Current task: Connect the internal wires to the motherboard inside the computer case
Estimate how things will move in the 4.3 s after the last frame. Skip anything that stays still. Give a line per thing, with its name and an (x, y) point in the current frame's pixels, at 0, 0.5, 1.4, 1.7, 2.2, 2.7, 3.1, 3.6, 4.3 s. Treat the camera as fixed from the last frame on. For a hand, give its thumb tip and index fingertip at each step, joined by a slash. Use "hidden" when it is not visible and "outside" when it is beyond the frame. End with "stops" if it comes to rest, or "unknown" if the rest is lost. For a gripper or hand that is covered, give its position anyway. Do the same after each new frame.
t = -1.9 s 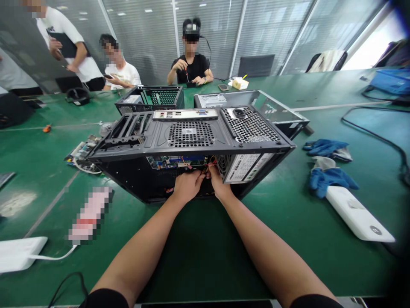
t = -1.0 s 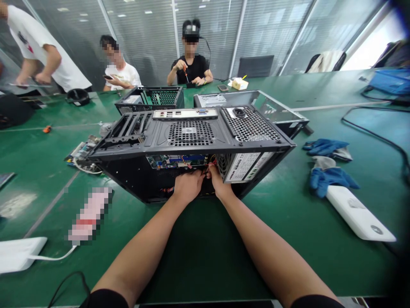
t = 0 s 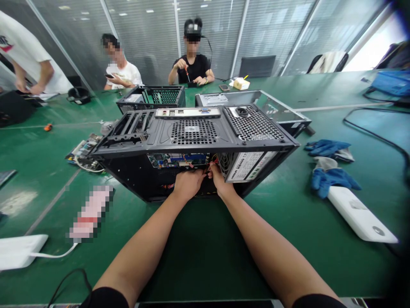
right hand: (211, 161)/(211, 167) (211, 162)/(211, 166) (211, 162)/(210, 161) (212, 161)/(213, 163) (216, 162)/(217, 161) (216, 162)/(218, 160) (219, 160)/(217, 160) (213, 160)/(213, 160) (212, 160)/(210, 162)

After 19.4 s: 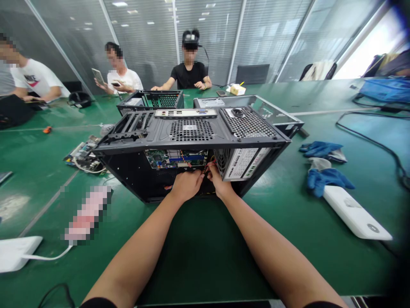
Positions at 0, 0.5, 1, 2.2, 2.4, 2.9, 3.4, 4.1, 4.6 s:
left hand: (202, 175)/(198, 178) (200, 175)/(196, 176) (201, 176)/(197, 177) (201, 176)/(197, 178) (201, 177)/(198, 178) (201, 176)/(199, 180) (202, 176)/(199, 183) (205, 174)/(206, 179) (206, 173)/(209, 182)

